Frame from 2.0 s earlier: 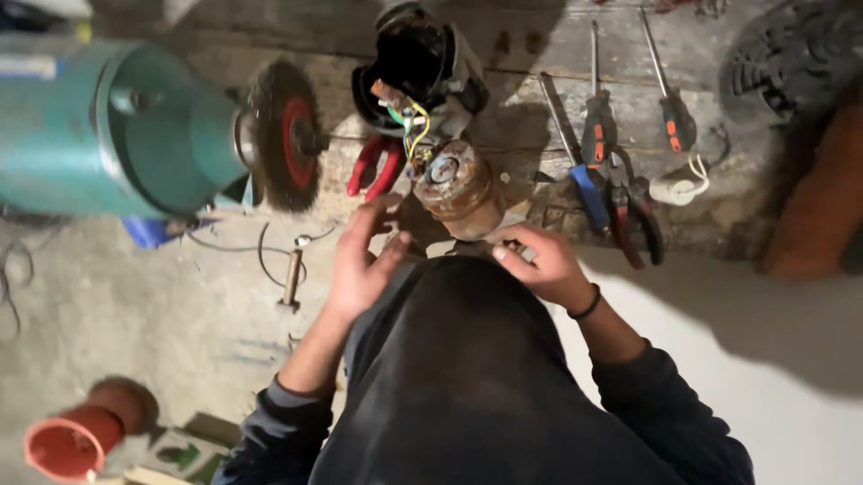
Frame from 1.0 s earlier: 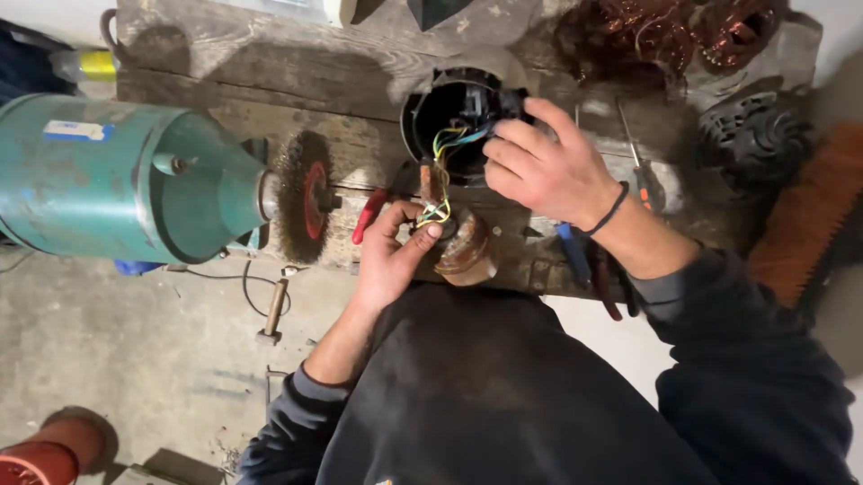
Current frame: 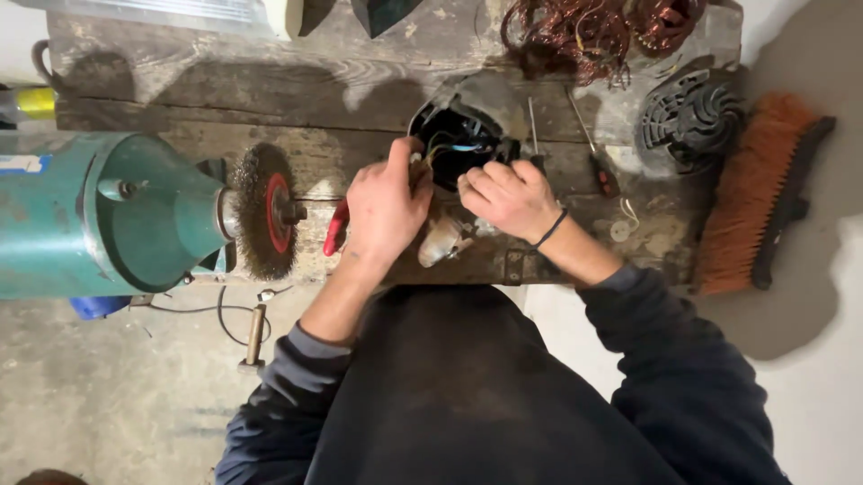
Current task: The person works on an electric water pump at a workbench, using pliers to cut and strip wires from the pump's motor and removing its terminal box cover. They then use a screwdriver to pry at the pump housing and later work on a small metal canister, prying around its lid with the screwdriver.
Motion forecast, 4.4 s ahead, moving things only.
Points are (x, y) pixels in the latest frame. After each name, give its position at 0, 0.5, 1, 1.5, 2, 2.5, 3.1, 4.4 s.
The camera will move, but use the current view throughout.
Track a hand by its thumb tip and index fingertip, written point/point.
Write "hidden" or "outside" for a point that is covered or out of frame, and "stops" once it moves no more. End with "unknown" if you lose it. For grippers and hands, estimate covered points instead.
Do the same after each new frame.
black plastic pump housing: (465, 132) (456, 134) (425, 104) (488, 78) (443, 94) (453, 75) (443, 82) (415, 104)
rusty cylindrical metal motor: (442, 236) (435, 235) (429, 229) (431, 214) (431, 214) (431, 214) (431, 214) (415, 219)
red and black cutting pliers: hidden hidden hidden hidden (606, 223) (629, 251) (501, 207) (447, 182)
left hand: (427, 174)/(414, 147) (413, 169)/(402, 146) (406, 160)/(390, 143) (454, 90)/(442, 32) (469, 56)/(457, 30) (471, 34)/(468, 16) (441, 118)/(433, 73) (386, 186)/(379, 165)
right hand: (471, 184)/(463, 183) (520, 133)/(522, 108) (538, 162)/(534, 139) (586, 235)/(603, 205) (605, 252)/(638, 218) (637, 268)/(630, 239) (519, 242)/(504, 197) (468, 215)/(471, 196)

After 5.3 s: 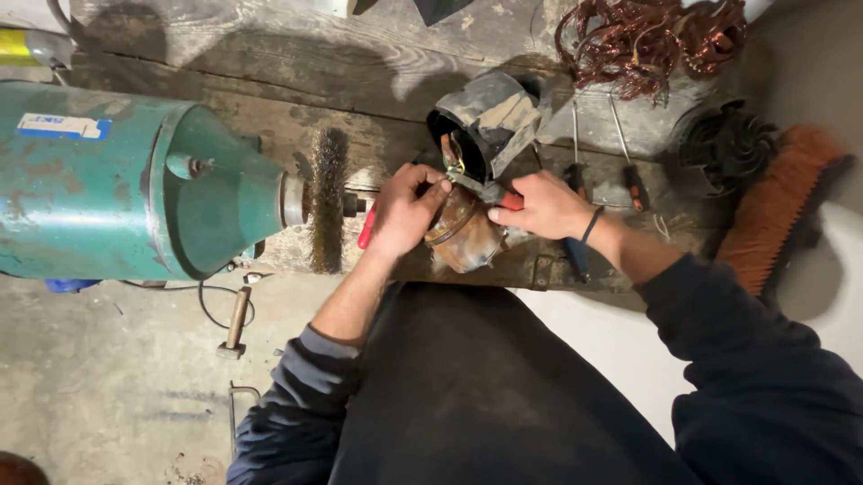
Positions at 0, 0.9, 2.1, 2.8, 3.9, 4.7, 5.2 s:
rusty cylindrical metal motor: (461, 230) (463, 230) (460, 228) (462, 229) (465, 231) (467, 229) (472, 217)
red and black cutting pliers: (496, 195) (494, 194) (504, 189) (495, 194) (493, 194) (490, 186) (493, 169)
left hand: (447, 183)/(440, 179) (438, 180)/(431, 183) (435, 184)/(424, 159) (441, 181)/(427, 158) (443, 186)/(429, 164) (444, 182)/(429, 158) (445, 174)/(429, 153)
right hand: (494, 215)/(520, 208) (500, 222)/(515, 207) (513, 210)/(529, 204) (498, 211)/(514, 208) (498, 202)/(507, 200) (492, 200)/(495, 193) (493, 192)/(482, 175)

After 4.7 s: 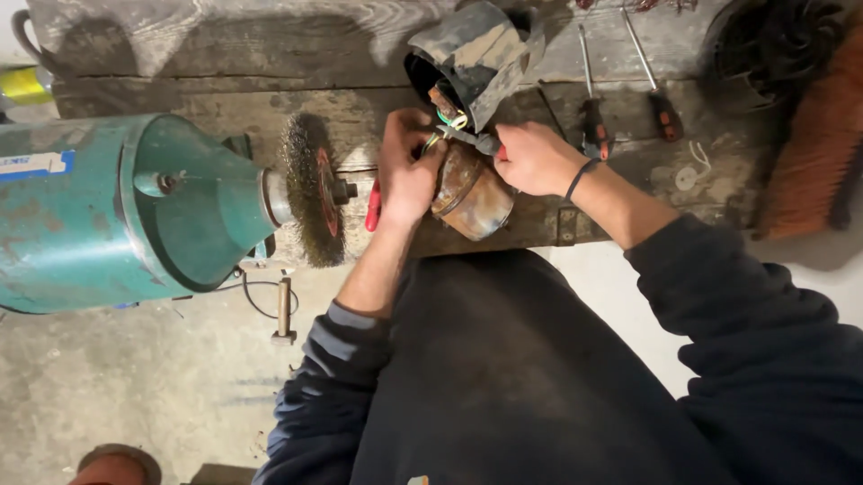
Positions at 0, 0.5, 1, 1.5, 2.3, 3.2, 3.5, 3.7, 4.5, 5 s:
rusty cylindrical metal motor: (471, 193) (472, 174) (461, 157) (472, 162) (469, 157) (473, 155) (473, 155) (473, 155) (457, 150) (459, 143)
red and black cutting pliers: (488, 144) (491, 135) (490, 133) (496, 136) (496, 134) (541, 134) (575, 142) stops
left hand: (443, 143)/(423, 118) (443, 134)/(422, 112) (443, 130)/(422, 107) (441, 128)/(416, 107) (439, 131)/(422, 114) (398, 171)/(376, 147) (427, 206)/(412, 186) (437, 210)/(424, 192) (481, 228)/(431, 174) (483, 230)/(431, 177)
right hand: (499, 156)/(502, 148) (498, 148)/(486, 130) (491, 148)/(483, 125) (507, 147)/(503, 137) (498, 147)/(495, 133) (528, 171)/(539, 139) (511, 212)/(520, 186) (515, 202)/(526, 158) (477, 208)/(482, 126) (475, 203)/(485, 128)

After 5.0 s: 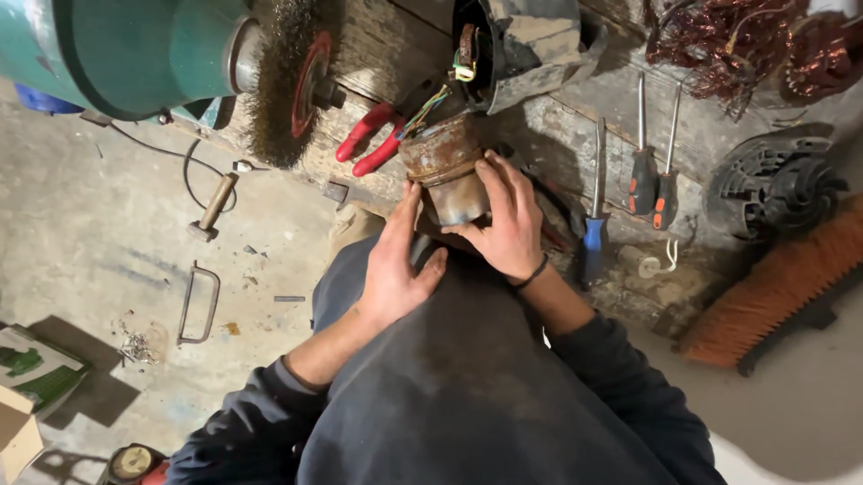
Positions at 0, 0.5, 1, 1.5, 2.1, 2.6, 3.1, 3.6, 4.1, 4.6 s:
rusty cylindrical metal motor: (446, 171) (464, 171) (467, 174) (473, 170) (469, 167) (439, 188) (415, 196) (424, 196) (432, 228) (432, 228)
thin black rubber sealing ring: (446, 172) (446, 172) (468, 174) (465, 156) (464, 148) (451, 165) (446, 207) (452, 208) (459, 229) (450, 230)
left hand: (439, 256)/(411, 185) (443, 214)/(419, 190) (462, 221)/(421, 172) (439, 161)/(424, 168) (452, 146)/(417, 133) (469, 205)/(429, 177) (453, 210)/(414, 206) (439, 202)/(410, 211) (445, 224)/(421, 221) (428, 235)/(402, 230)
right hand: (445, 224)/(483, 161) (464, 211)/(493, 143) (458, 200)/(500, 153) (465, 196)/(508, 118) (461, 186)/(510, 124) (451, 187)/(516, 87) (464, 199)/(497, 148) (464, 194)/(517, 199) (473, 211)/(517, 222) (480, 242)/(506, 224)

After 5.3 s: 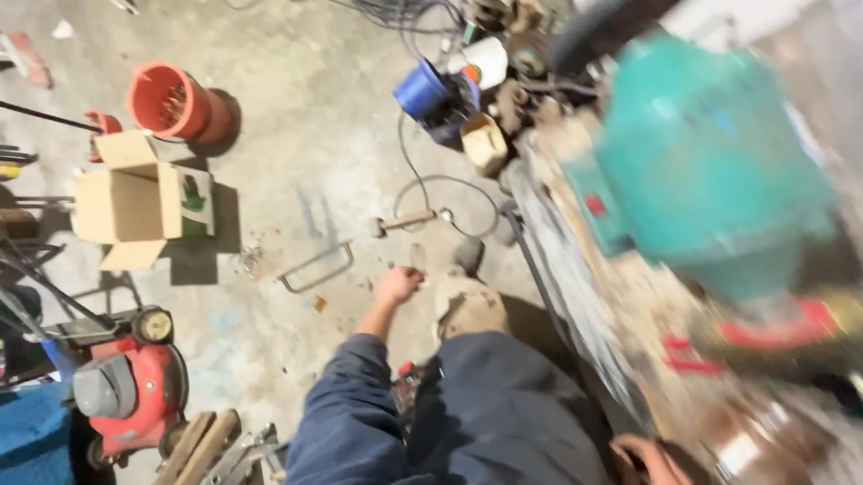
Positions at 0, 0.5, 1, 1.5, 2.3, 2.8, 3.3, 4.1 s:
rusty cylindrical metal motor: (762, 442) (762, 442) (762, 442) (762, 442) (762, 442) outside outside (707, 483)
thin black rubber sealing ring: (451, 218) (397, 173) hidden hidden hidden hidden hidden hidden
left hand: (424, 274)/(421, 279) (406, 184)/(401, 191) (423, 211)/(419, 206) (369, 257)/(370, 250) (536, 419)/(542, 402) outside outside outside/(711, 482)

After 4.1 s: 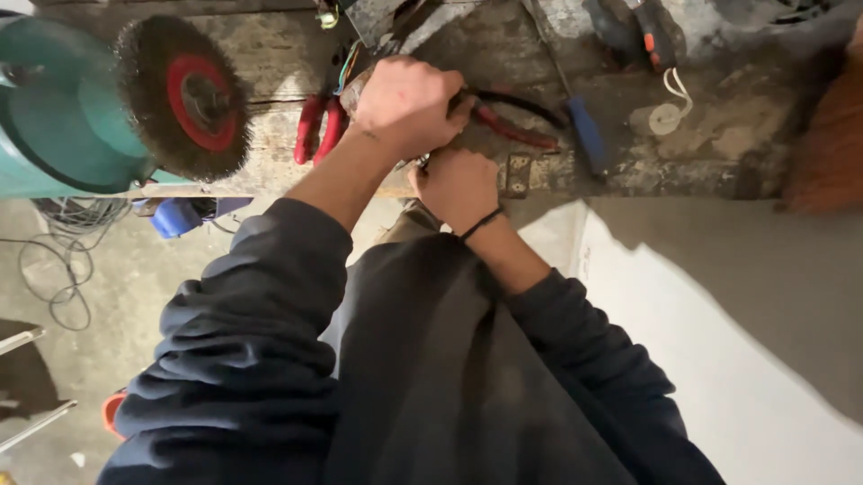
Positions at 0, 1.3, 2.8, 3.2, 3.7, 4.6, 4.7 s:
rusty cylindrical metal motor: (391, 110) (395, 104) (390, 118) (405, 123) (404, 122) (402, 110) (403, 111)
black and orange screwdriver: (610, 27) hidden (600, 46) (501, 242) (488, 225) (482, 208) (492, 208)
left hand: (472, 101)/(443, 101) (471, 88)/(441, 83) (424, 168)/(431, 60) (423, 176)/(453, 64) (439, 166)/(466, 70) (440, 161)/(471, 58) (439, 159)/(473, 61)
right hand: (415, 166)/(438, 175) (424, 155)/(434, 163) (596, 71)/(624, 51) (493, 276)/(512, 237) (476, 256)/(491, 222) (465, 238)/(484, 203) (476, 239)/(493, 205)

